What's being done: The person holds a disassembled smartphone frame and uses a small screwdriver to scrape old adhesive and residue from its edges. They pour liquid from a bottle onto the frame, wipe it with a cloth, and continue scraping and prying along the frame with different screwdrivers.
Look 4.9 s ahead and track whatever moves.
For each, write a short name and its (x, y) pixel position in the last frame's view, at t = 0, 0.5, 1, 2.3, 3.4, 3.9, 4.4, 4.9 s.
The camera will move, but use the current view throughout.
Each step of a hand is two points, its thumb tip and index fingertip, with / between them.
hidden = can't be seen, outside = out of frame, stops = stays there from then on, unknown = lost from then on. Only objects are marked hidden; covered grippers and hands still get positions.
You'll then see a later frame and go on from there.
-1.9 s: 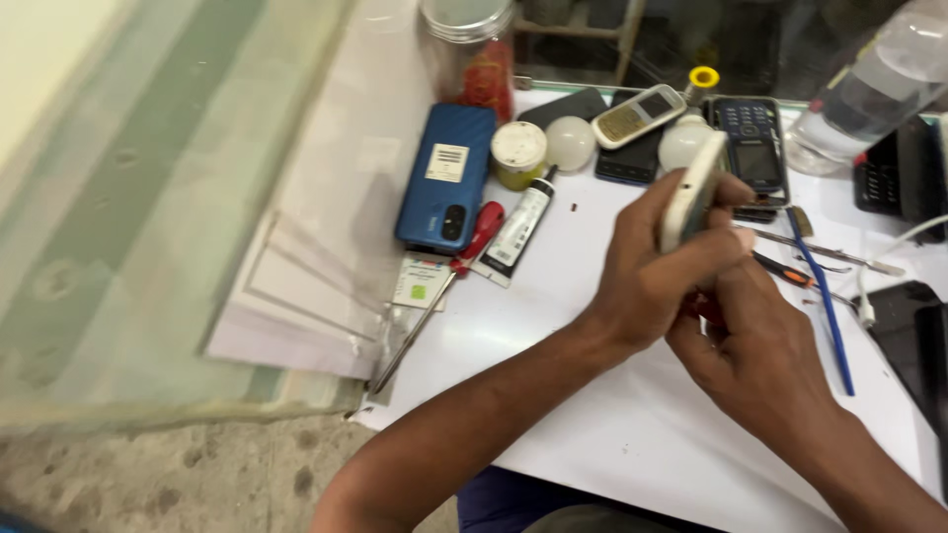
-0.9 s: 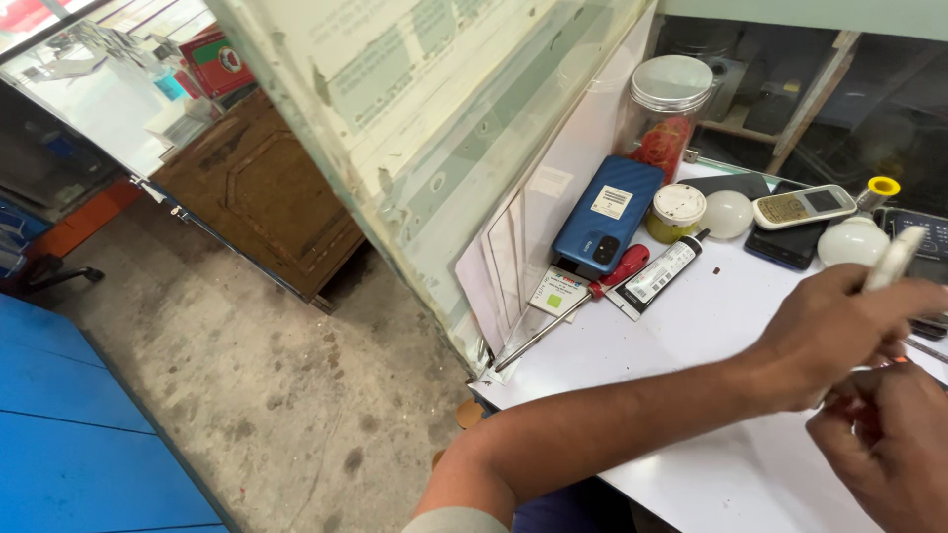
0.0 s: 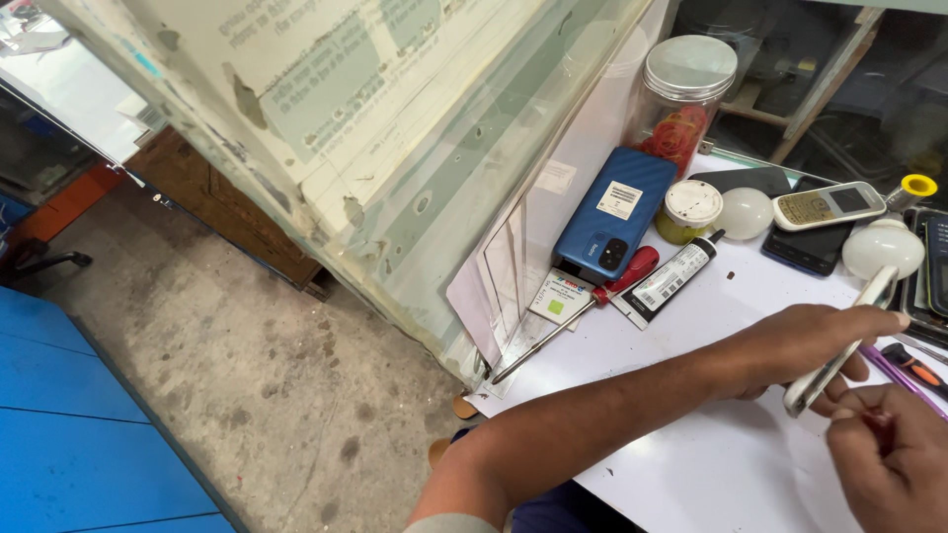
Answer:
disassembled smartphone frame: (841, 341) (816, 322) (819, 323) (823, 311) (806, 241) (740, 198) (764, 204) (832, 217)
small red screwdriver: (877, 426) (904, 424) (916, 422) outside outside (921, 284) outside outside
left hand: (886, 323)/(859, 360) (854, 296)/(854, 319) (857, 301)/(856, 324) (826, 271)/(891, 275) (796, 215)/(865, 222) (703, 179)/(779, 176) (734, 175)/(806, 186) (794, 178)/(884, 211)
right hand: (845, 414)/(841, 422) (844, 388)/(844, 397) (872, 392)/(865, 413) (905, 389)/(916, 401) outside (890, 292)/(889, 282) (919, 262)/(921, 256) outside

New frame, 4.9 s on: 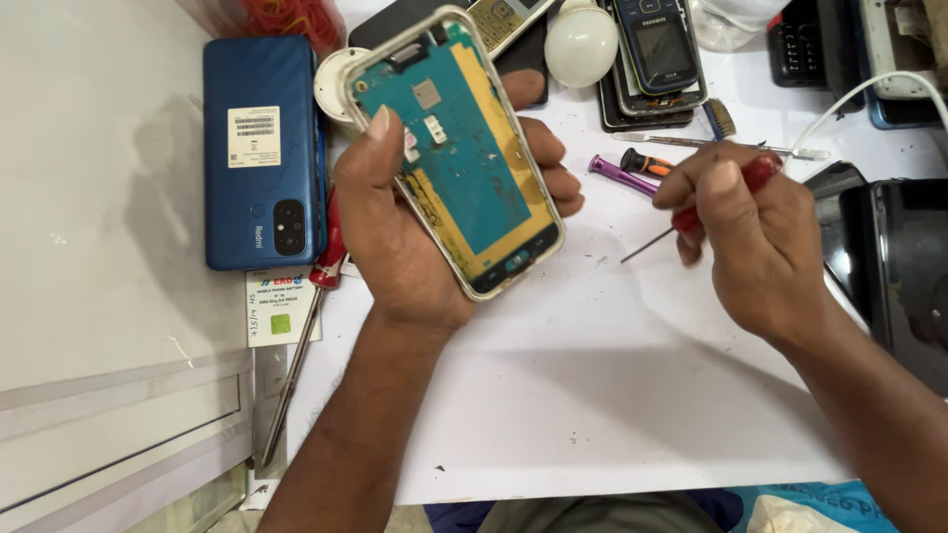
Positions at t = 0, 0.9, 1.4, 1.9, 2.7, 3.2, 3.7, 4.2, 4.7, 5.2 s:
disassembled smartphone frame: (455, 152) outside (490, 10) (503, 14) (460, 15) (444, 14) (465, 21) (451, 27) (443, 41) (445, 23)
small red screwdriver: (696, 212) (750, 53) (622, 185) (597, 185) (582, 180) (502, 173) (538, 200) (567, 185) (490, 180) (607, 213)
left hand: (370, 122)/(512, 110) outside outside outside outside/(520, 15) outside/(512, 10) outside/(525, 21) outside/(511, 19) outside/(502, 24) outside/(518, 4)
right hand: (725, 168)/(670, 205) (722, 54)/(715, 33) (592, 200)/(580, 193) (560, 188)/(526, 192) (563, 196)/(511, 180) (596, 207)/(521, 170) (560, 221)/(518, 207) (553, 202)/(517, 197) (580, 212)/(512, 184) (608, 236)/(558, 202)

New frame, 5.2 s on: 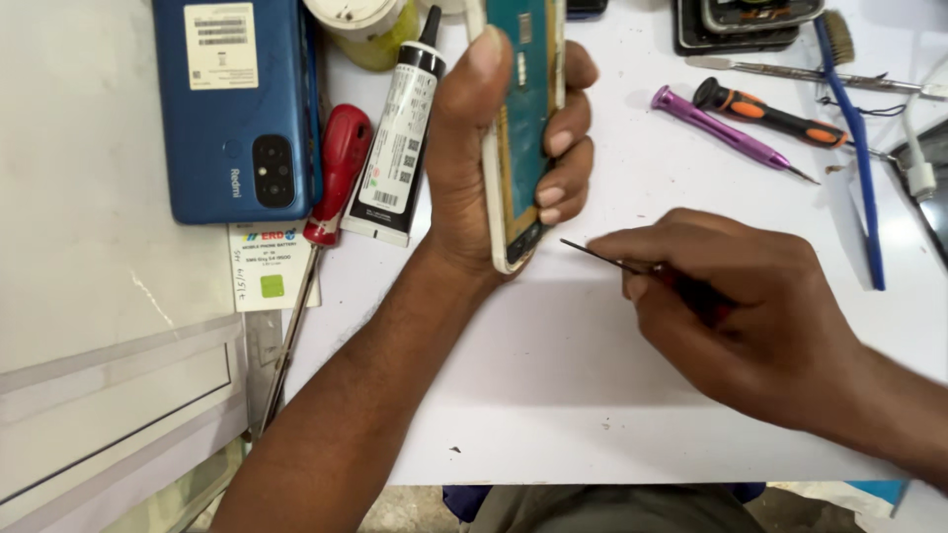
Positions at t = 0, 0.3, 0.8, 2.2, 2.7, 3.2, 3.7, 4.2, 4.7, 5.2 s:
disassembled smartphone frame: (520, 118) (542, 117) (550, 137) (510, 120) (522, 126) hidden hidden hidden hidden hidden
small red screwdriver: (652, 275) (681, 258) (757, 231) (759, 266) stops
left hand: (474, 36)/(586, 84) (500, 48)/(628, 59) (519, 59)/(628, 48) (456, 29)/outside (431, 28)/outside unknown
right hand: (651, 295)/(606, 259) (693, 279)/(667, 246) (770, 245)/(759, 228) unknown

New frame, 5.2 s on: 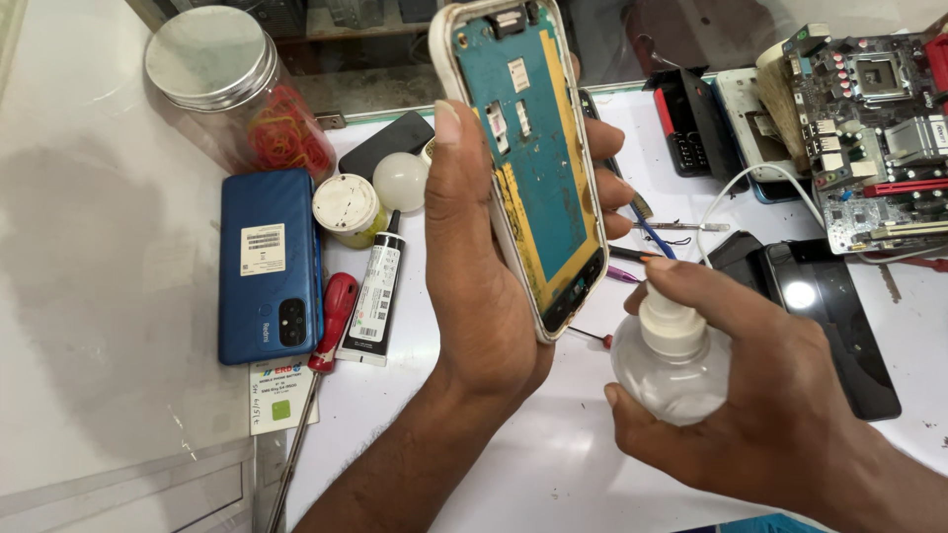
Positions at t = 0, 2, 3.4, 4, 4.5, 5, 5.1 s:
disassembled smartphone frame: (524, 166) (452, 282) (450, 280) (441, 282) (445, 285) (454, 288) (458, 288)
small red screwdriver: (604, 341) (604, 341) (609, 337) (542, 373) (533, 380) (528, 378) (520, 373)
clear spray bottle: (671, 355) (622, 125) hidden hidden hidden hidden hidden
left hand: (419, 139)/(568, 102) (384, 251)/(486, 233) (388, 245)/(489, 241) (392, 251)/(481, 246) (405, 257)/(483, 242) (427, 263)/(491, 241) (435, 268)/(494, 243)
right hand: (615, 390)/(667, 258) (666, 135)/(676, 113) (608, 350)/(595, 356) (538, 390)/(519, 368) (525, 391)/(504, 368) (522, 393)/(502, 376) (519, 385)/(495, 378)

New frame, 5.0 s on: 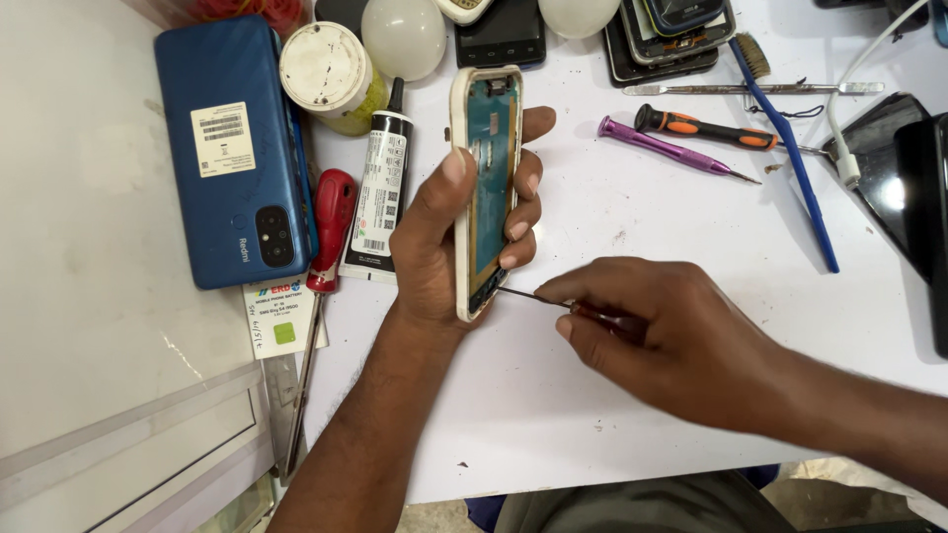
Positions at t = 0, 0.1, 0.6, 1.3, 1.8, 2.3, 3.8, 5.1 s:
disassembled smartphone frame: (486, 192) (492, 193) (492, 192) (470, 193) (467, 194) (472, 201) (448, 197) (454, 192)
small red screwdriver: (582, 309) (572, 304) (544, 298) (503, 281) (539, 296) (535, 294) (631, 259) (644, 248)
left hand: (446, 158)/(538, 121) (458, 166)/(543, 124) (469, 169)/(544, 139) (431, 143)/(520, 139) (422, 138)/(517, 135) (431, 146)/(515, 142) (352, 137)/(492, 122) (352, 146)/(492, 116)
right hand: (573, 327)/(547, 304) (570, 318)/(538, 306) (565, 309)/(532, 312) (575, 319)/(514, 280) (566, 324)/(532, 295) (551, 300)/(548, 316) (636, 262)/(616, 245) (631, 249)/(622, 237)

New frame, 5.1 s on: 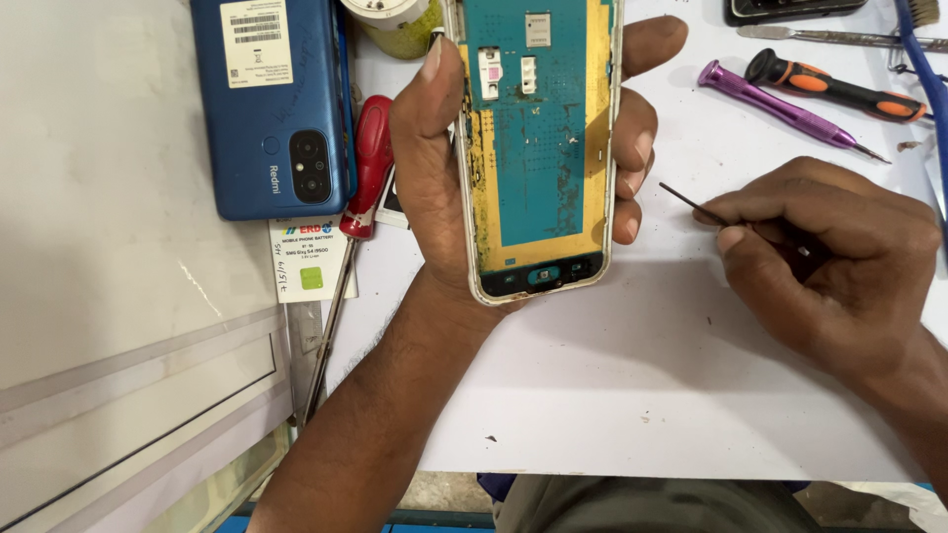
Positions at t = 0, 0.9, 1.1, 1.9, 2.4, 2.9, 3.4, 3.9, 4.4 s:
disassembled smartphone frame: (536, 136) (513, 122) (512, 127) (514, 122) (511, 124) (541, 125) (550, 131) (556, 145) (539, 148)
small red screwdriver: (741, 230) (714, 217) (703, 220) stops
orange and black screwdriver: (844, 90) (844, 90) (844, 90) (836, 314) (777, 316) (715, 282) (678, 292) (657, 277) (651, 272)
left hand: (419, 62)/(599, 39) (420, 58)/(606, 44) (419, 53)/(611, 46) (419, 61)/(611, 53) (415, 62)/(608, 54) (487, 78)/(612, 53) (517, 104)/(617, 68) (542, 133)/(611, 78) (523, 129)/(602, 76)
right hand: (730, 229)/(719, 214) (704, 231)/(705, 205) (773, 166)/(780, 123) (812, 320)/(896, 260) (744, 305)/(843, 261) (705, 311)/(710, 280) (688, 277)/(646, 305) (668, 274)/(670, 304) (675, 300)/(619, 261)

